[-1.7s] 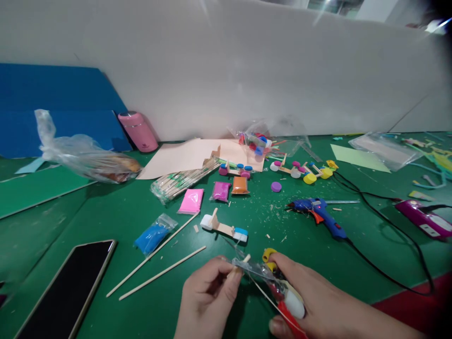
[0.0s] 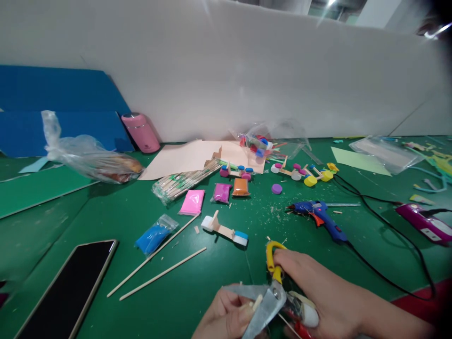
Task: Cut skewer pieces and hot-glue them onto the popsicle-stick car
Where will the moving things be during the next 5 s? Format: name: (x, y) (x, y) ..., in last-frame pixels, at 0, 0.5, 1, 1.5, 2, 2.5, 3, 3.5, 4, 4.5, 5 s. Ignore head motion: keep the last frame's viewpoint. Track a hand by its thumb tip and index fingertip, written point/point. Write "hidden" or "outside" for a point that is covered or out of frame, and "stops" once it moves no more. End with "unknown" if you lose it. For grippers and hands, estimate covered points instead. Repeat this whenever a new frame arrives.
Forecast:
scissors with red and yellow handles: (280, 298) (277, 283) (276, 286) (282, 284) (301, 242) (306, 239) stops
bunch of short wooden skewer pieces: (256, 304) (248, 284) (242, 264) (245, 265) (227, 254) (245, 271) (247, 269) (245, 255) (249, 254) (247, 247) (246, 247)
left hand: (249, 302)/(254, 319) (244, 285)/(243, 293) (243, 271)/(247, 280) (246, 280)/(255, 277) (229, 253)/(230, 266) (248, 268)/(246, 284) (251, 267)/(247, 284) (248, 255)/(249, 260) (250, 253)/(257, 258) (251, 254)/(253, 246) (251, 252)/(256, 247)
right hand: (294, 329)/(279, 287) (286, 306)/(282, 285) (278, 328)/(272, 288) (284, 320)/(285, 304) (296, 246)/(298, 242) (288, 259)/(272, 240) (266, 237)/(260, 242) (275, 236)/(269, 221) (251, 246)/(247, 249) (250, 250)/(250, 260) (251, 249)/(252, 260)

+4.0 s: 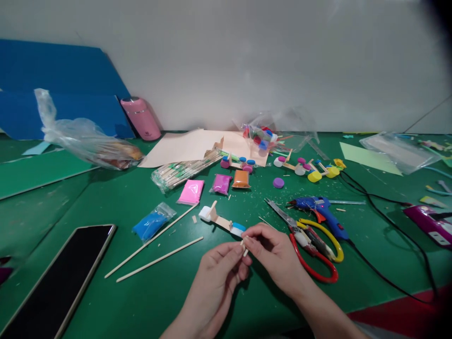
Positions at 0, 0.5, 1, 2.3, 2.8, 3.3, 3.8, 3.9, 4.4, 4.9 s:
bunch of short wooden skewer pieces: (244, 247) (243, 240) (242, 239) (245, 245) (247, 250) (245, 254) (236, 257) (237, 252) (243, 236) (238, 235)
left hand: (245, 246)/(252, 251) (246, 247)/(249, 240) (246, 245)/(252, 240) (253, 253)/(255, 266) (256, 258)/(257, 269) (254, 259)/(254, 280) (247, 262)/(246, 278) (244, 258)/(243, 273) (250, 241)/(246, 253) (244, 239)/(242, 251)
right hand: (247, 239)/(242, 242) (245, 243)/(245, 253) (247, 242)/(247, 253) (246, 244)/(249, 248) (248, 249)/(254, 252) (247, 251)/(254, 260) (268, 237)/(277, 254) (267, 239)/(277, 253) (320, 224)/(324, 217) (329, 218)/(331, 214)

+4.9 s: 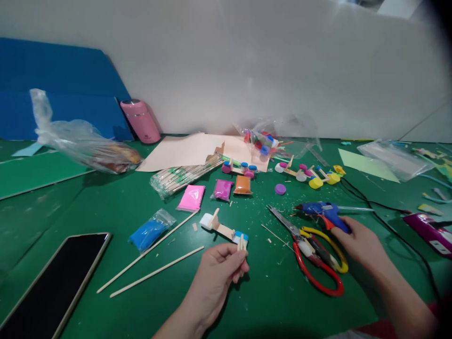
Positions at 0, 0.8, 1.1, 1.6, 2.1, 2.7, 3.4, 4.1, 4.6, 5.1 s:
blue hot glue gun: (326, 213) (269, 228) (268, 228) (277, 219) (305, 242) (305, 257) (305, 260) (303, 254) (304, 255) (304, 261)
bunch of short wooden skewer pieces: (242, 245) (253, 255) (255, 254) (251, 251) (239, 244) stops
left hand: (249, 249)/(247, 262) (261, 262)/(261, 272) (258, 260)/(258, 265) (254, 256)/(250, 263) (243, 248)/(240, 256) (242, 249)/(241, 253) (241, 248)/(241, 254) stops
right hand: (333, 226)/(335, 222) (257, 255)/(262, 241) (257, 253)/(263, 239) (268, 243)/(273, 236) (303, 264)/(297, 256) (305, 283)/(291, 263) (307, 289)/(294, 272) (306, 281)/(292, 255) (306, 283)/(294, 270) (309, 291)/(296, 273)

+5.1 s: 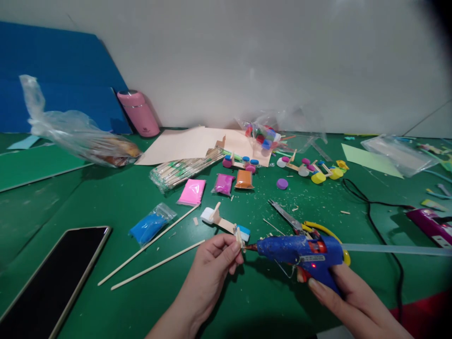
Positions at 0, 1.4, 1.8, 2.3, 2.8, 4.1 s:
blue hot glue gun: (308, 255) (297, 216) stops
bunch of short wooden skewer pieces: (239, 238) (245, 250) stops
left hand: (243, 242)/(243, 250) (248, 251)/(246, 259) (251, 258)/(251, 264) (252, 252)/(252, 259) (252, 253)/(252, 260) (249, 250)/(247, 262)
right hand: (311, 285)/(298, 267) (261, 257)/(255, 269) (252, 252)/(248, 261) (258, 248)/(251, 257) (255, 247)/(249, 258) (253, 251)/(254, 262)

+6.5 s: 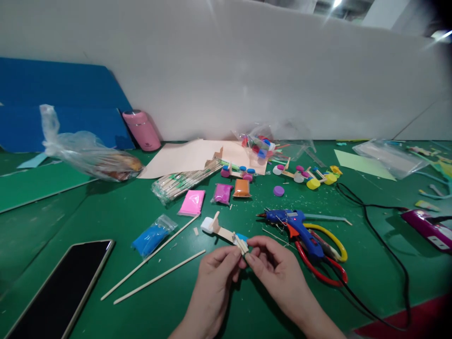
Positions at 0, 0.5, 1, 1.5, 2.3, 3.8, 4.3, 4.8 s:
blue hot glue gun: (293, 222) (293, 222) (293, 222) (293, 222) (294, 221) (302, 245) (302, 249) (304, 250)
bunch of short wooden skewer pieces: (242, 246) (242, 244) (244, 249) (252, 262) (247, 250) (237, 246) stops
left hand: (242, 249)/(247, 257) (243, 254)/(246, 255) (248, 261)/(251, 261) (246, 265)/(249, 272) (245, 255)/(247, 267) (236, 252)/(239, 264) stops
right hand: (248, 255)/(245, 248) (244, 254)/(245, 262) (249, 256)/(250, 265) (258, 265)/(262, 273) (304, 240)/(306, 235) (309, 270)/(300, 249) (309, 276)/(306, 260) (315, 286)/(311, 267)

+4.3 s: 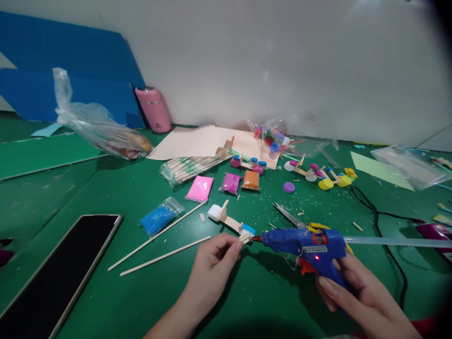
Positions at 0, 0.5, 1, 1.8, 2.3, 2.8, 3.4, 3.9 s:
blue hot glue gun: (311, 248) (314, 249) (313, 249) (321, 257) (316, 258) (314, 260) (313, 259) (317, 259)
right hand: (320, 275)/(316, 258) (323, 286)/(320, 266) (322, 283)/(315, 269) (330, 290)/(321, 269) (323, 290)/(318, 266) (318, 292)/(313, 263) (319, 291)/(312, 261) (323, 290)/(316, 264)

